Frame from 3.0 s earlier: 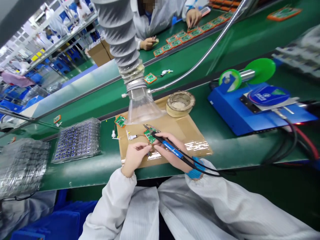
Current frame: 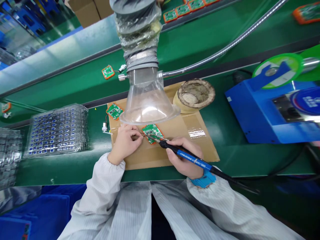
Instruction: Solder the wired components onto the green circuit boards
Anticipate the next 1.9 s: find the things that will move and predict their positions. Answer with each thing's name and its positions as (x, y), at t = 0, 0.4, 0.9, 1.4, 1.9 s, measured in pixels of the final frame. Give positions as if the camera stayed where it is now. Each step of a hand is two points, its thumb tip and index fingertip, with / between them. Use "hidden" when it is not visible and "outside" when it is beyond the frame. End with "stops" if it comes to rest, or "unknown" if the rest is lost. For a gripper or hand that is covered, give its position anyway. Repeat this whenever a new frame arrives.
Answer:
blue soldering iron: (186, 155) (194, 154) (229, 137) (223, 137) (225, 139)
green circuit board with orange rim and wired connector: (152, 133) (151, 133) (128, 135) hidden hidden
green circuit board with orange rim: (108, 72) (108, 72) (108, 72) (83, 76) (96, 90)
left hand: (141, 136)/(141, 141) (141, 138)/(141, 141) (121, 127)/(118, 132) (101, 82)/(101, 74) (93, 102)/(98, 100)
right hand: (167, 149)/(168, 146) (177, 147)/(178, 144) (207, 124)/(216, 113) (205, 127)/(210, 120) (203, 130)/(210, 123)

